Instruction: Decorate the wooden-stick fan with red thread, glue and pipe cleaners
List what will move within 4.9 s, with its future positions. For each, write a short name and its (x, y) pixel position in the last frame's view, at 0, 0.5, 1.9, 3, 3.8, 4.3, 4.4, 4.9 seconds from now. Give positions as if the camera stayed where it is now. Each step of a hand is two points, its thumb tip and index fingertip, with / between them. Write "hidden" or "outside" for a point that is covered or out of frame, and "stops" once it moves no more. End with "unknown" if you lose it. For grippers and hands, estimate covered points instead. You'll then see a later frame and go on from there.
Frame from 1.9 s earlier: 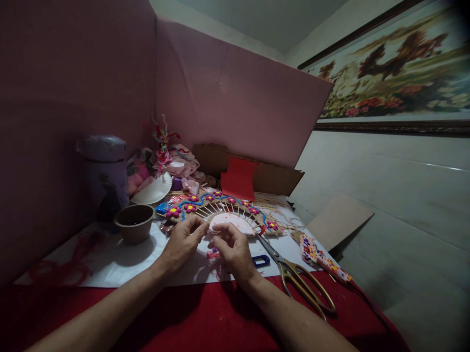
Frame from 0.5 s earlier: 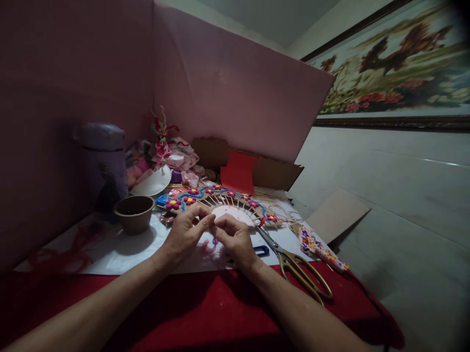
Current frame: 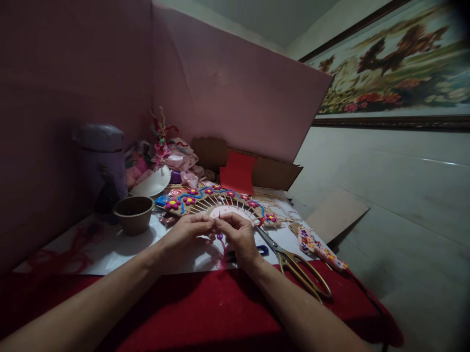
decorated wooden-stick fan: (224, 204) (224, 204) (224, 204) (224, 204) (226, 200) (228, 184) (225, 179) (230, 177)
red thread tassel with purple bead: (220, 245) (215, 245) (212, 245) (225, 239) (235, 236) stops
left hand: (217, 224)/(218, 227) (218, 230)/(215, 233) (215, 216)/(216, 216) (199, 209)/(199, 220) (222, 209)/(221, 211) (214, 196)/(214, 194) (210, 190)/(210, 186) (204, 181)/(208, 178)
right hand: (215, 220)/(216, 225) (216, 218)/(217, 224) (215, 217)/(216, 226) (236, 209)/(235, 216) (246, 205)/(243, 209) (238, 216)/(235, 219) (237, 218)/(234, 219) (240, 212)/(236, 212)

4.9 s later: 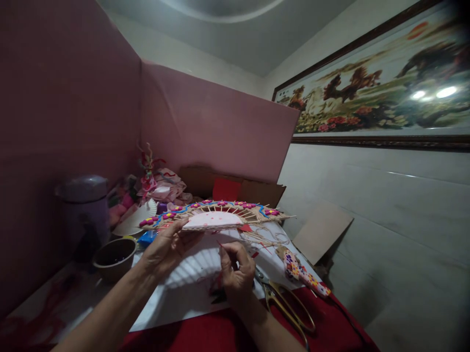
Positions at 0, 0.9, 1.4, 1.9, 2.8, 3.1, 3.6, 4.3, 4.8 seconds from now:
decorated wooden-stick fan: (214, 213) (214, 224) (214, 226) (213, 228) (222, 225) (217, 226) (217, 227) (213, 228) (211, 229)
red thread tassel with purple bead: (217, 282) (215, 275) (214, 275) (213, 274) (216, 269) (216, 270) (214, 269) (214, 271) (211, 275)
left hand: (189, 221)/(193, 217) (192, 232)/(198, 229) (193, 234)/(198, 231) (192, 231)/(198, 248) (213, 238)/(215, 238) (214, 254)/(208, 264) (212, 232)/(214, 235) (219, 240)/(215, 236) (208, 237)/(211, 241)
right hand: (222, 252)/(219, 252) (217, 246)/(216, 256) stops

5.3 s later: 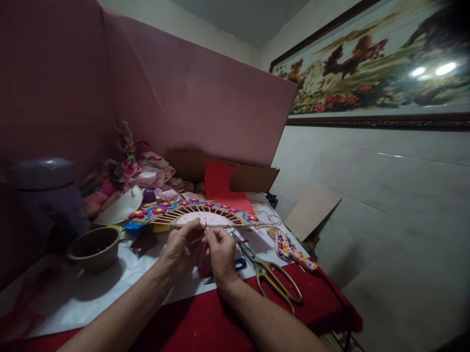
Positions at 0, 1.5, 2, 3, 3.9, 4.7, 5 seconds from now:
decorated wooden-stick fan: (201, 214) (195, 213) stops
left hand: (201, 223)/(201, 223) (202, 225)/(198, 221) (201, 228)/(198, 223) (200, 227)/(199, 226) (203, 234)/(202, 224) stops
right hand: (207, 227)/(205, 237) (213, 229)/(209, 224) (205, 232)/(205, 229) (204, 232)/(205, 230) (204, 232)/(205, 230) (202, 228)/(200, 225) (203, 229)/(201, 230)

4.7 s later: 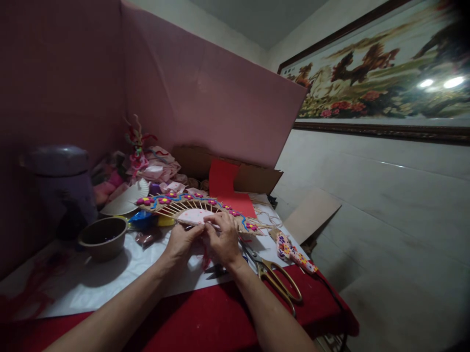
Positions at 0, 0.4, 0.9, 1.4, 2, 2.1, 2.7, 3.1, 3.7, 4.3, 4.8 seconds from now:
floral hot glue gun: (290, 250) (290, 250) (290, 250) (290, 250) (290, 250) (290, 250) (290, 250) (290, 250) (291, 246) (292, 241) (310, 233)
right hand: (207, 224)/(205, 221) (207, 225)/(206, 225) (209, 224)/(206, 226) (208, 226)/(207, 228) (210, 229)/(208, 225) (211, 230)/(209, 222) (224, 234)/(213, 219) (281, 233)/(274, 223) (294, 257)/(291, 244) (299, 254)/(295, 245) (310, 240)/(307, 239)

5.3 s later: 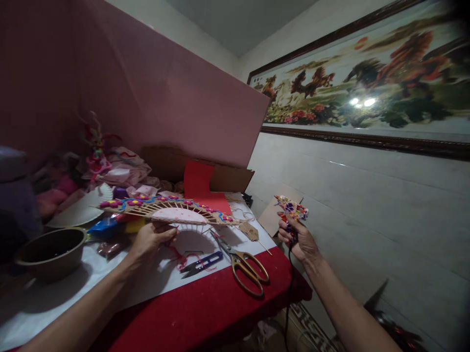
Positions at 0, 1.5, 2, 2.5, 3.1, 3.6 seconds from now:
floral hot glue gun: (292, 211) hidden (202, 231) (204, 231) (206, 230) hidden

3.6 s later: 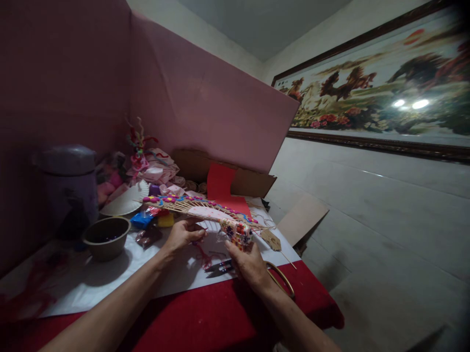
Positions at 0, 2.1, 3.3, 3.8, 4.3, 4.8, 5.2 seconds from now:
floral hot glue gun: hidden (291, 230) (284, 250) stops

